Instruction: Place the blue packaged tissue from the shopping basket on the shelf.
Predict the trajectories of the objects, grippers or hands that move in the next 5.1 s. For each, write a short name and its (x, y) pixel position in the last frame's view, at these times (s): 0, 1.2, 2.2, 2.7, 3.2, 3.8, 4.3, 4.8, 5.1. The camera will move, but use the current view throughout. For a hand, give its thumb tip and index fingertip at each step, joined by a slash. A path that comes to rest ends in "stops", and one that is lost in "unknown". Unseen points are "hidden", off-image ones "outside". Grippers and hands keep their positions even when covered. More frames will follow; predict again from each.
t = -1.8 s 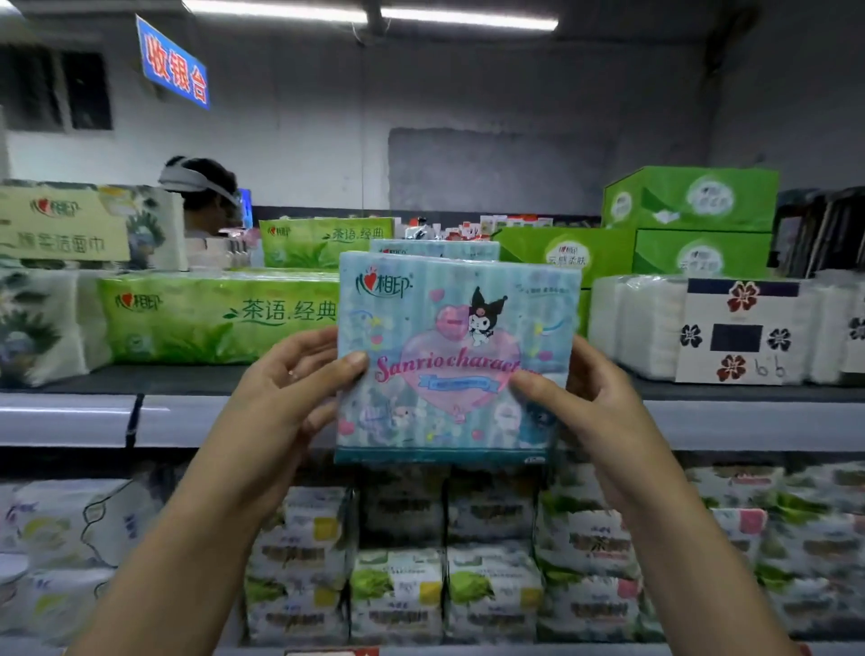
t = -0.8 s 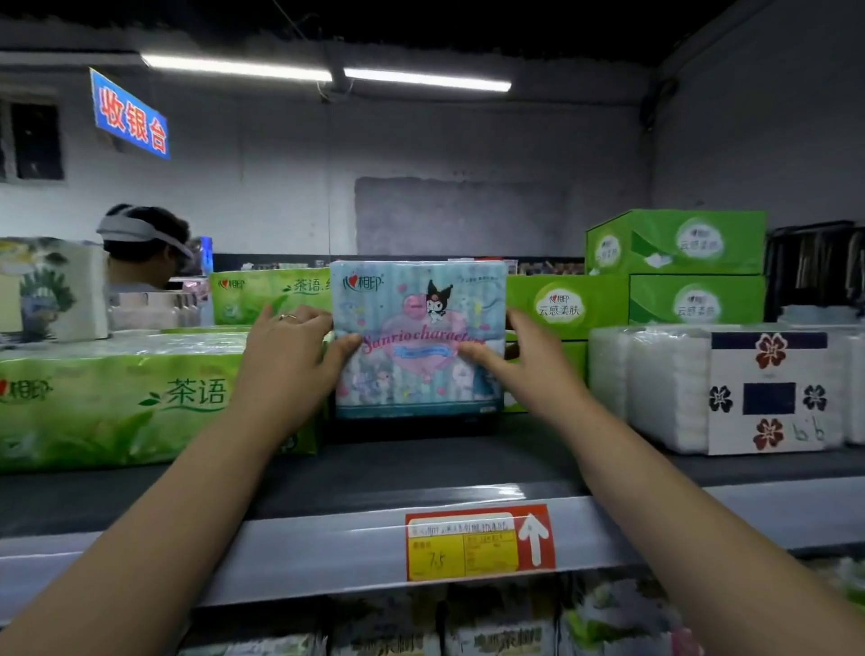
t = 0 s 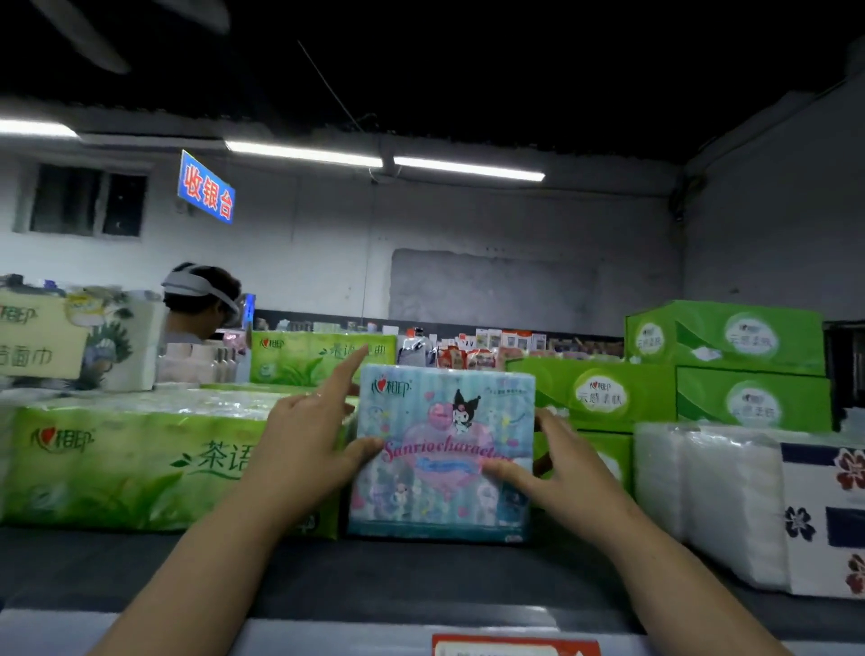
left hand: (387, 437)/(368, 335) (390, 414)/(374, 338) (339, 374)/(339, 355) (281, 473)/(280, 438) (161, 640)/(167, 618) outside outside outside unknown
right hand: (479, 461)/(501, 412) (487, 442)/(506, 412) (566, 390)/(563, 425) (585, 386)/(570, 413) (580, 379)/(564, 396) outside outside outside unknown

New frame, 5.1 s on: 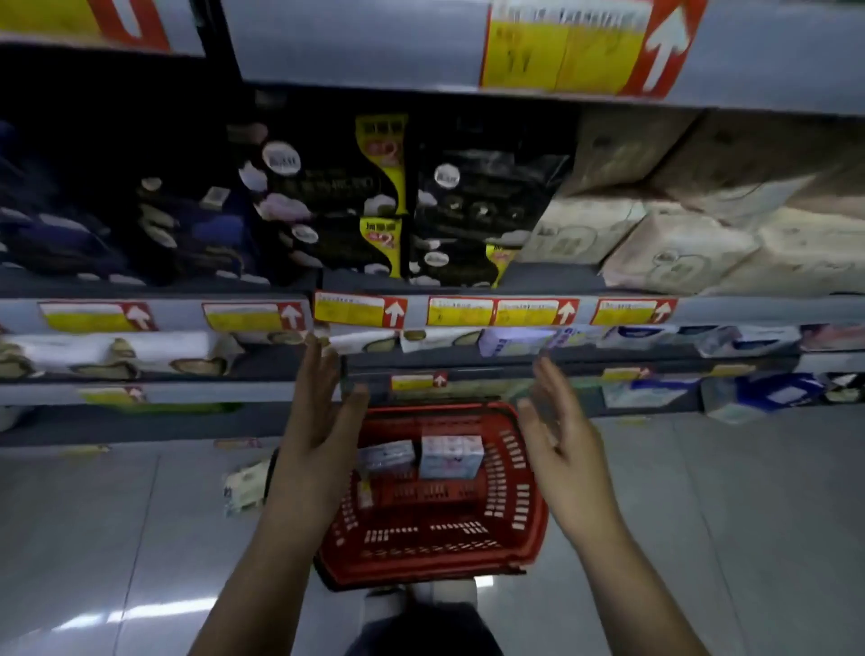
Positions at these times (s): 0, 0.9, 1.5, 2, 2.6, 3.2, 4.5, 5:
blue Sanrio tissue pack: (387, 457) (387, 457) (387, 457) (393, 452) (401, 469) (410, 491) hidden hidden
left hand: (361, 384)/(318, 328) (393, 474)/(373, 449) (374, 486)/(360, 452) (370, 462)/(362, 441) (390, 501)/(376, 474) (385, 491)/(373, 463) (508, 511)/(465, 407) unknown
right hand: (514, 401)/(533, 351) (448, 490)/(458, 456) (424, 511)/(436, 483) (429, 491)/(436, 473) (418, 493)/(438, 475) (440, 510)/(440, 482) (701, 601)/(585, 449) unknown

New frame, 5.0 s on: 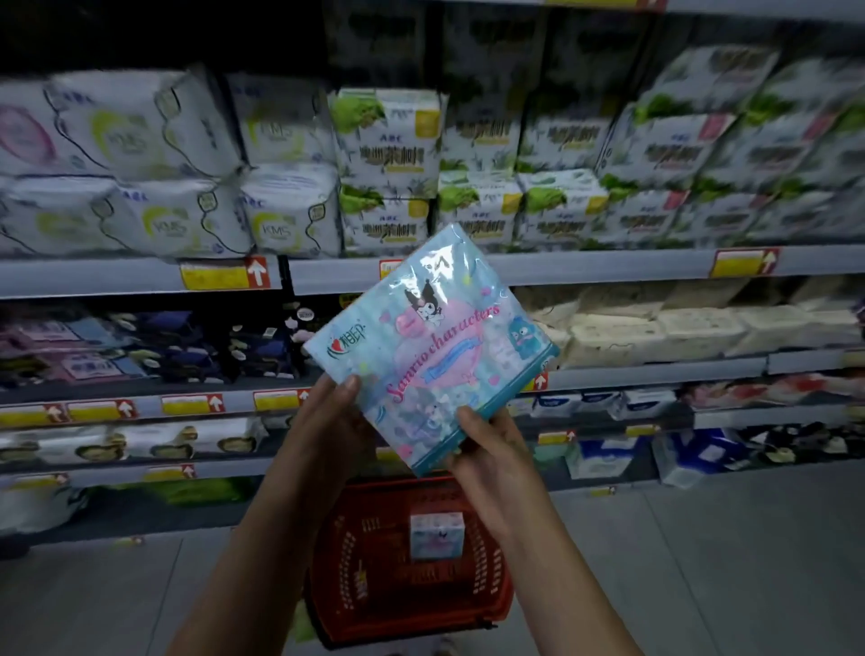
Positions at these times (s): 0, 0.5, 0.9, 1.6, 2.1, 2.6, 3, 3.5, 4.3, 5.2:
blue Sanrio tissue pack: (431, 349) (442, 304) (432, 309) (446, 362) (440, 382) (409, 396) (441, 395) (550, 340) (565, 248) outside
left hand: (370, 384)/(385, 359) (397, 335)/(387, 302) (372, 329)/(372, 298) (360, 344)/(378, 321) (376, 381)/(380, 344) (317, 375)/(345, 358) (346, 371)/(366, 360) (502, 317)/(477, 329) (533, 238)/(501, 211) outside
right hand: (457, 416)/(447, 373) (460, 382)/(457, 330) (469, 394)/(454, 354) (538, 381)/(518, 331) (510, 386)/(507, 347) (469, 397)/(481, 360) (505, 398)/(505, 368) (640, 317)/(601, 305) (665, 218)/(630, 209) outside

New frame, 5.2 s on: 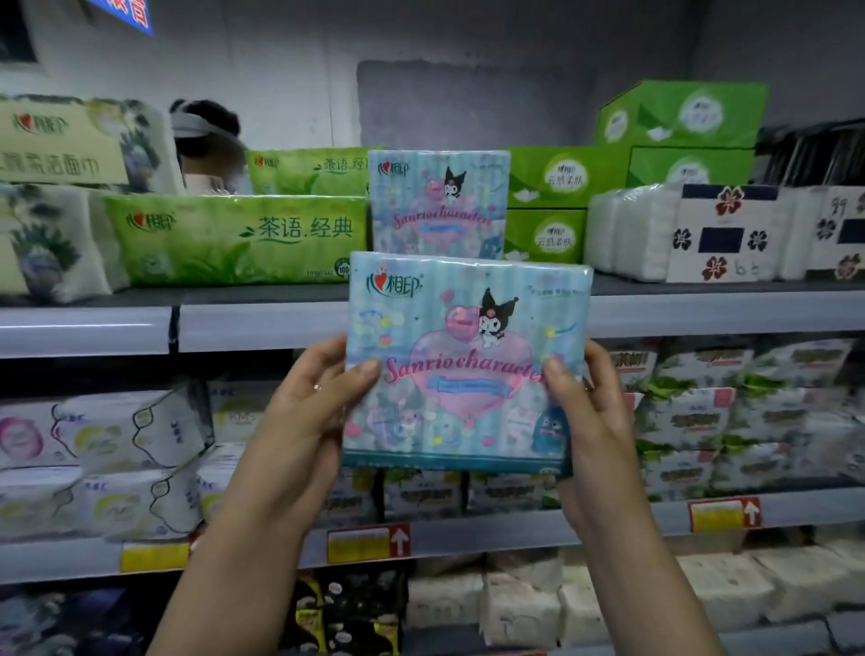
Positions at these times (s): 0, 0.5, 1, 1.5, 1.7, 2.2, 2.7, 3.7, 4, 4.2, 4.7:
blue Sanrio tissue pack: (466, 363) (474, 212) (451, 207) (449, 218) (447, 221) (446, 220) stops
left hand: (390, 372)/(378, 338) (396, 213)/(383, 204) (395, 212)/(398, 193) (398, 219)/(399, 206) (393, 219)/(397, 202) (380, 223)/(377, 210) (380, 219)/(376, 211) (377, 217)/(372, 196) (344, 255)/(338, 238) (337, 290)/(329, 269) (324, 316)/(319, 292)
right hand: (547, 366)/(547, 339) (542, 217)/(537, 199) (502, 193)/(501, 176) (498, 205)/(490, 194) (497, 204)/(495, 191) (495, 225)/(497, 202) (491, 226)/(487, 207) (518, 211)/(525, 184) (524, 217)/(529, 188) (517, 223)/(525, 192) (560, 275)/(546, 255)

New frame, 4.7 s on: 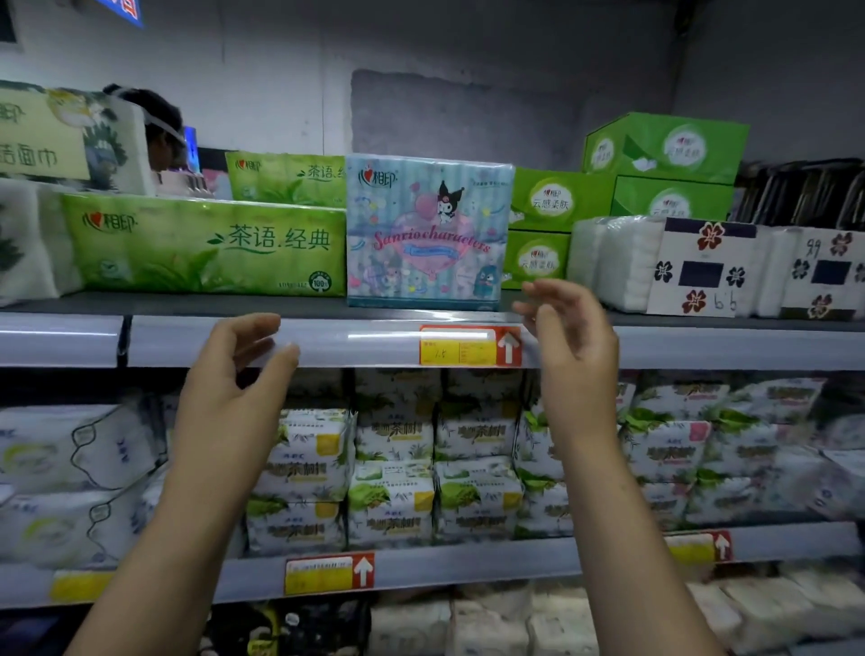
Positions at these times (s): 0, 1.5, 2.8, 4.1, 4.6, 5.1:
left hand: (290, 337)/(285, 312) (153, 612)/(168, 600) outside outside outside outside
right hand: (542, 305)/(528, 284) (434, 571)/(414, 557) outside outside outside outside

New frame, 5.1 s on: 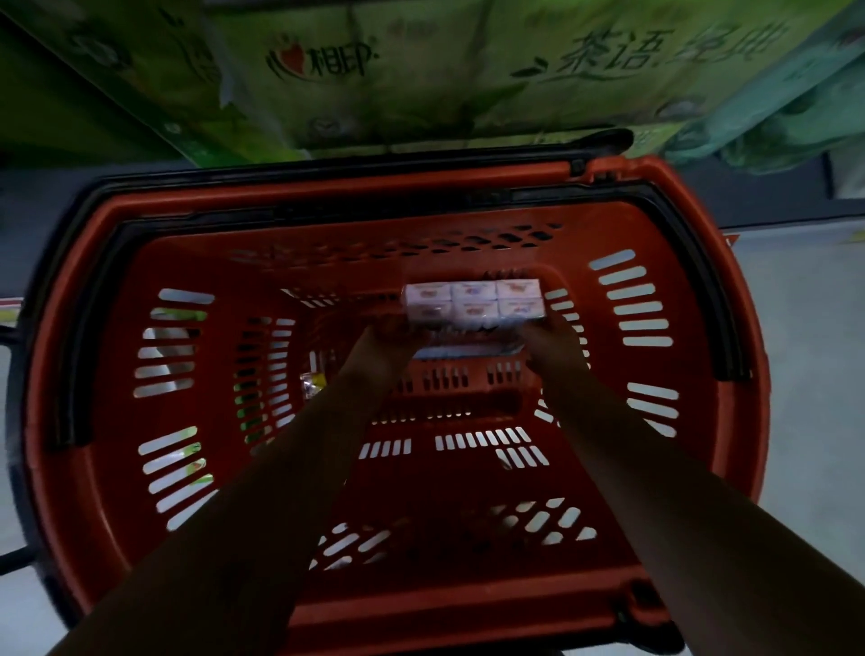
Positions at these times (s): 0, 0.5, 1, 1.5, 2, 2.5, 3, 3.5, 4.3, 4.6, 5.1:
blue Sanrio tissue pack: (472, 314) (478, 334) (482, 366) (619, 404) hidden hidden hidden hidden hidden hidden hidden
left hand: (429, 333)/(424, 317) (422, 367)/(410, 334) (397, 355)/(395, 348) (380, 308)/(441, 330) unknown
right hand: (509, 318)/(505, 303) (516, 356)/(524, 329) (545, 367)/(554, 365) (668, 311)/(707, 301) outside unknown

